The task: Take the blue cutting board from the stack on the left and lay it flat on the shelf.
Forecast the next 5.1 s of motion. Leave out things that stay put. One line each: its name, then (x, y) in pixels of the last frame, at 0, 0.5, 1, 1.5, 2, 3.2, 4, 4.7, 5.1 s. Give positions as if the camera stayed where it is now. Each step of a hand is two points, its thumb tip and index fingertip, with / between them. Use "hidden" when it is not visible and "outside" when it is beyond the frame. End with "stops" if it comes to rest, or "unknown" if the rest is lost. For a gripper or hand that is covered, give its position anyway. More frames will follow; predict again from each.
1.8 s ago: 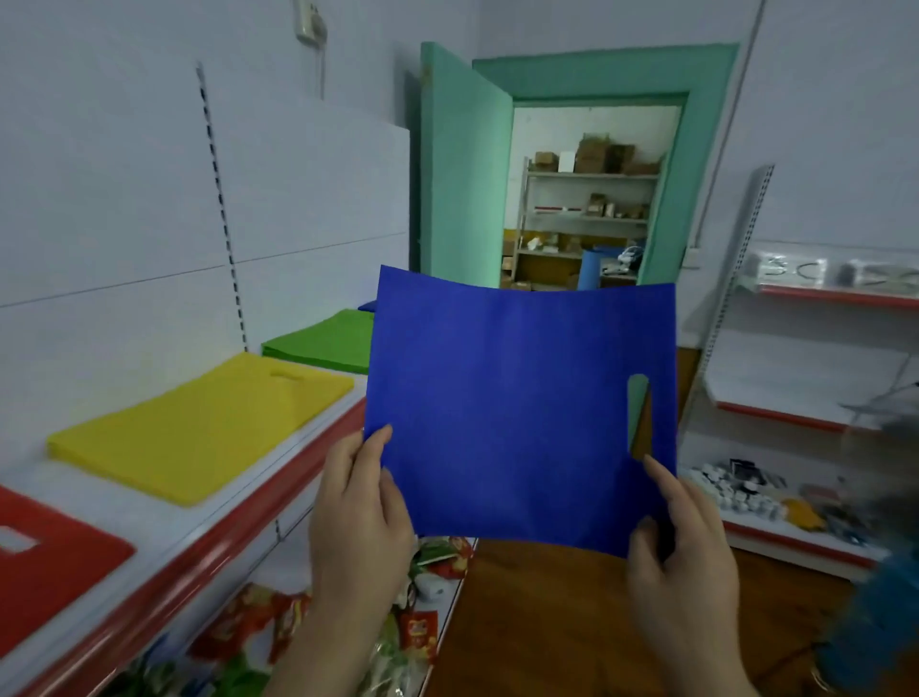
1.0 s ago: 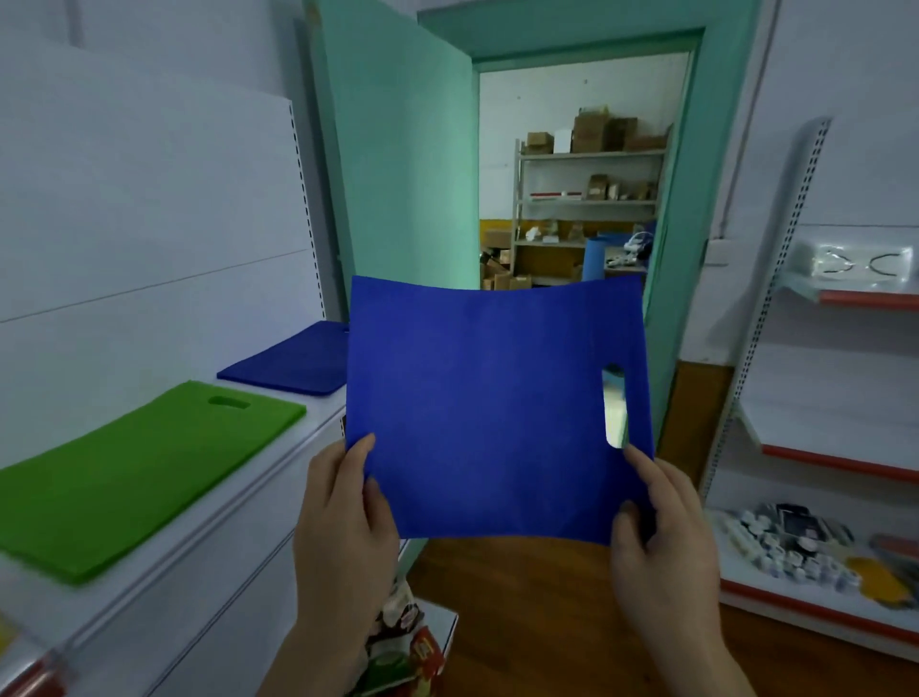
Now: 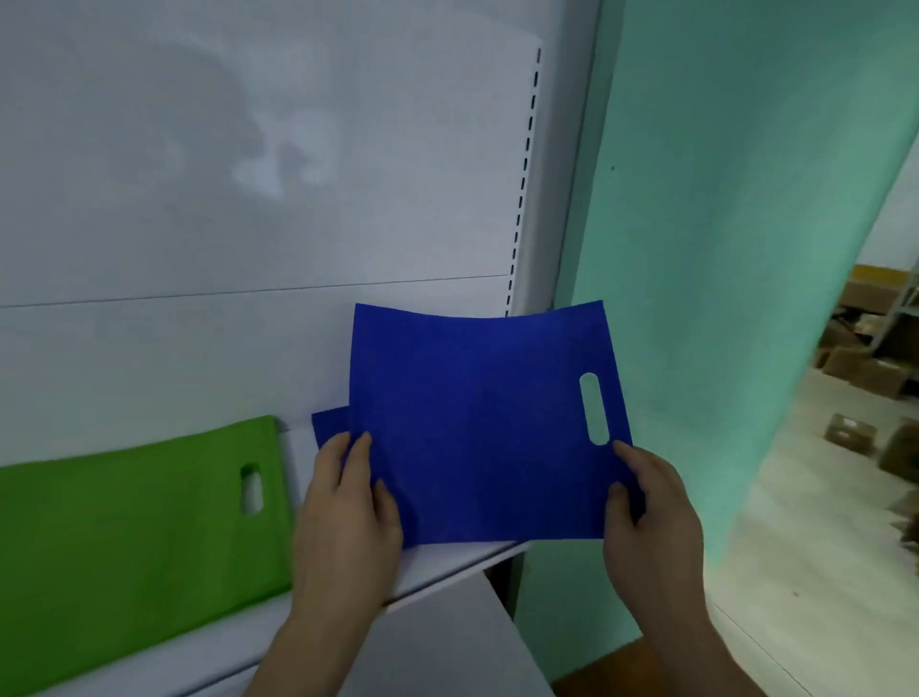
blue cutting board (flat bag with handle slot): (485, 427) (451, 454) (444, 455) (445, 455) (414, 458) (414, 458) hidden hidden hidden
left hand: (376, 487)/(364, 437) (371, 519)/(349, 489) (368, 496)/(365, 520) (383, 482)/(367, 508) (384, 471)/(349, 464) unknown
right hand: (621, 481)/(612, 440) (567, 450)/(557, 423) (558, 452)/(551, 436) (539, 443)/(549, 432) (545, 423)/(546, 401) outside unknown

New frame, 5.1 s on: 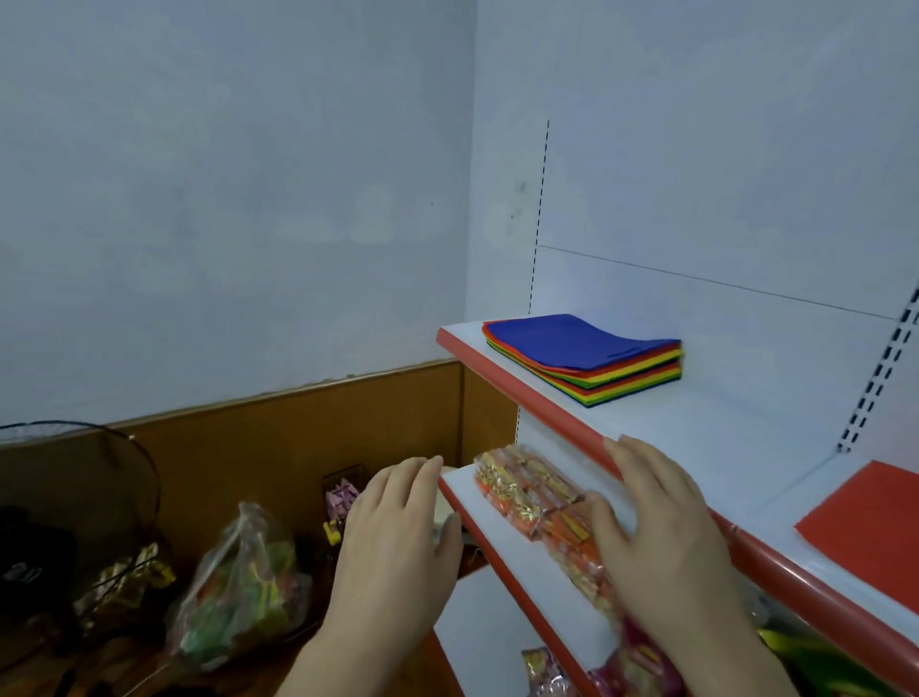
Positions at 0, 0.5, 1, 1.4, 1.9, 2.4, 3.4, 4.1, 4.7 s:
blue cutting board (flat bag with handle slot): (572, 342) (572, 342) (572, 342) (572, 342) (564, 343) (568, 330) (593, 299) (829, 496) hidden
left hand: (465, 499)/(444, 434) (476, 358)/(471, 329) (494, 331)/(498, 316) (520, 333)/(509, 323) (515, 327)/(504, 328) (516, 311)/(522, 313) (525, 313)/(534, 289) (659, 427)/(694, 389) unknown
right hand: (593, 495)/(607, 442) (564, 373)/(581, 347) (568, 344)/(593, 330) (593, 344)/(626, 343) (606, 353)/(609, 360) (614, 347)/(604, 361) (593, 352)/(618, 334) outside unknown

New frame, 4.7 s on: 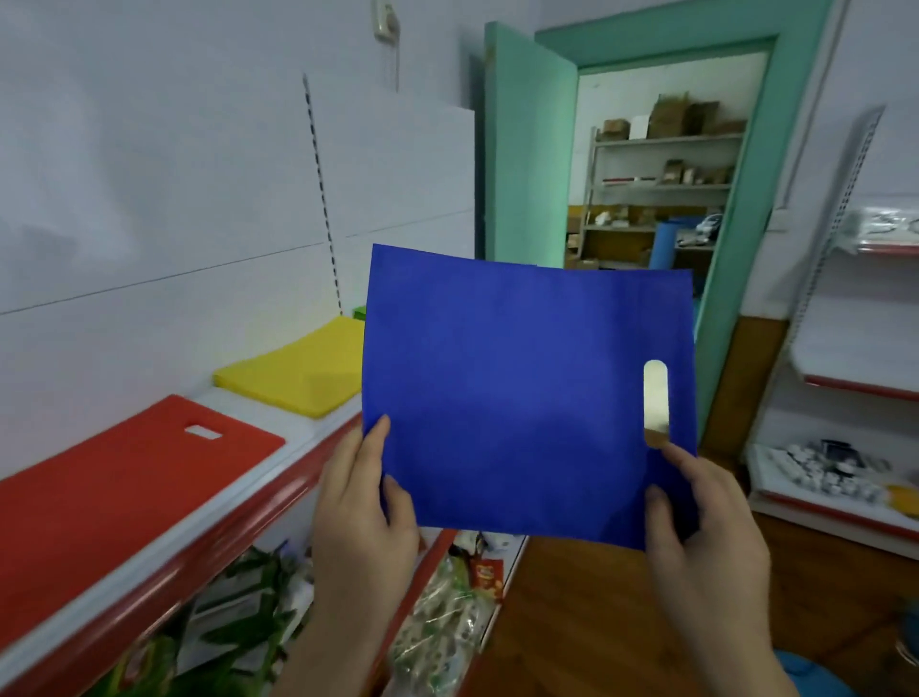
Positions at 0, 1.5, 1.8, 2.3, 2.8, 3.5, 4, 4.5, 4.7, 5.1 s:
blue cutting board (flat bag with handle slot): (528, 400) (549, 243) (515, 250) (485, 268) (479, 284) stops
left hand: (388, 476)/(383, 418) (517, 267)/(507, 249) (496, 267)/(485, 250) (489, 275)/(473, 265) (484, 291)/(486, 291) (488, 280)/(485, 293) (487, 284)/(482, 288) (518, 272)/(505, 268) (530, 275)/(513, 278) (550, 297)/(538, 294)
right hand: (651, 487)/(664, 441) (599, 260)/(597, 243) (561, 253)/(558, 242) (525, 257)/(518, 249) (515, 266)/(510, 261) (515, 269)/(512, 268) (515, 265)/(511, 264) (524, 262)/(509, 260) (522, 265)/(505, 262) (536, 269)/(511, 266)

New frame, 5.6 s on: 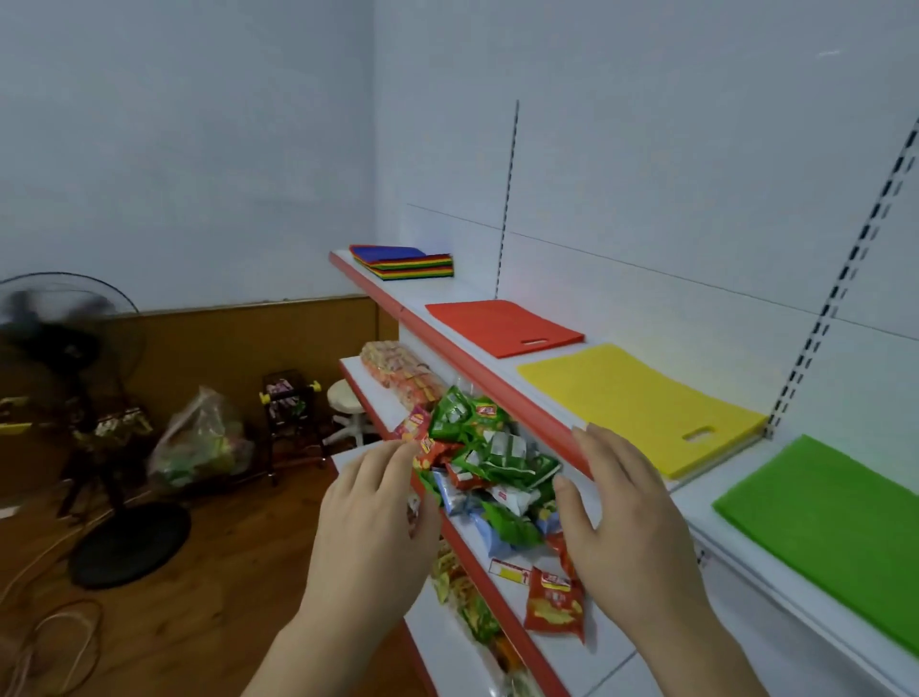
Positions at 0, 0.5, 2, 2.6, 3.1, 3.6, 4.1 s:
blue cutting board (flat bag with handle slot): (391, 253) (391, 253) (391, 253) (391, 253) (389, 252) (384, 225) (388, 223)
left hand: (442, 480)/(418, 420) (359, 357)/(344, 327) (341, 252)/(344, 241) (369, 254)/(363, 254) (375, 250)/(368, 249) (364, 232)/(370, 222) (363, 234)/(368, 221)
right hand: (561, 476)/(574, 428) (434, 346)/(447, 322) (377, 250)/(389, 245) (390, 254)/(406, 255) (397, 256)/(396, 260) (384, 237)/(390, 227) (385, 243)/(392, 233)

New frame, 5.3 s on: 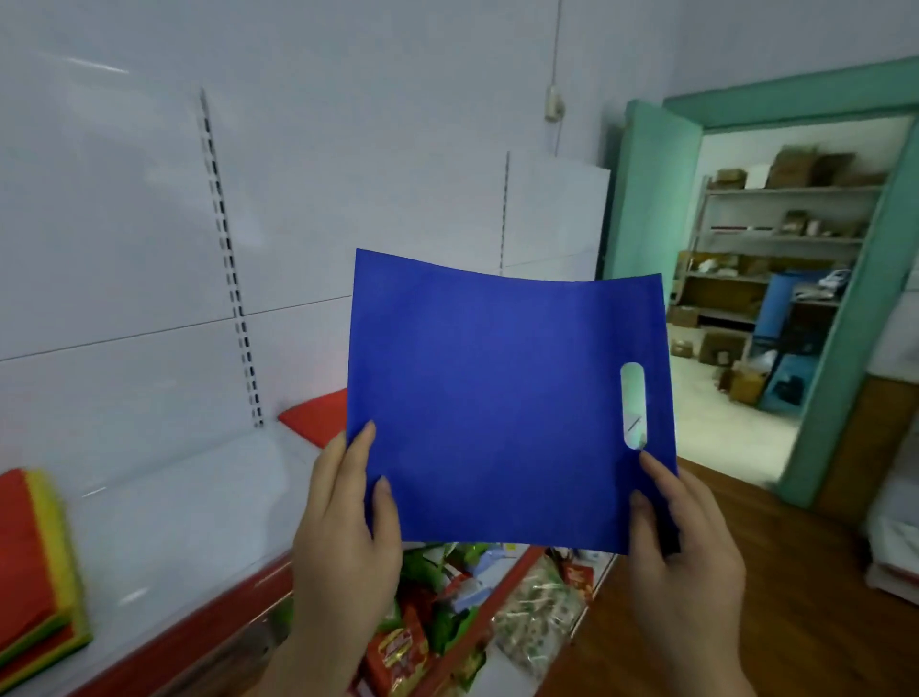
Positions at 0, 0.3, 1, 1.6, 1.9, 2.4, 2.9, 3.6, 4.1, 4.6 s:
blue cutting board (flat bag with handle slot): (508, 410) (641, 401) (722, 336) (745, 309) (717, 300) (659, 286) (621, 293) (609, 308) (610, 307) (624, 297)
left hand: (384, 479)/(368, 424) (531, 447)/(519, 399) (643, 358)/(638, 331) (689, 331)/(684, 309) (673, 320)/(667, 301) (633, 304)/(626, 288) (610, 307)/(598, 297) (603, 318)/(599, 320) (606, 313)/(598, 317) (617, 298)/(606, 293)
right hand: (634, 499)/(641, 449) (760, 489)/(769, 444) (800, 391)/(811, 367) (806, 347)/(810, 327) (768, 329)/(769, 315) (701, 301)/(699, 291) (649, 293)/(643, 286) (631, 303)/(629, 301) (629, 303)/(626, 301) (639, 287)/(633, 283)

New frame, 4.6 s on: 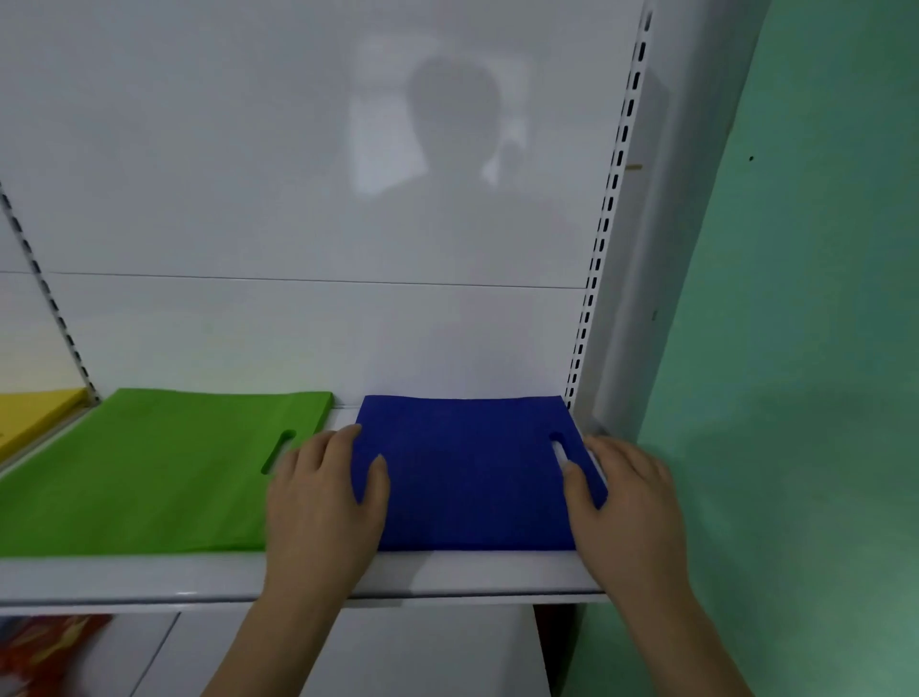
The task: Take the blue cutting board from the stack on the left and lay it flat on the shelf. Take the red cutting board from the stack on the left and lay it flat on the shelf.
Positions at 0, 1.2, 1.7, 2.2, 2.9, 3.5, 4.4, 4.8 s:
left hand: (378, 464)/(356, 432) outside unknown
right hand: (573, 464)/(587, 438) outside outside unknown

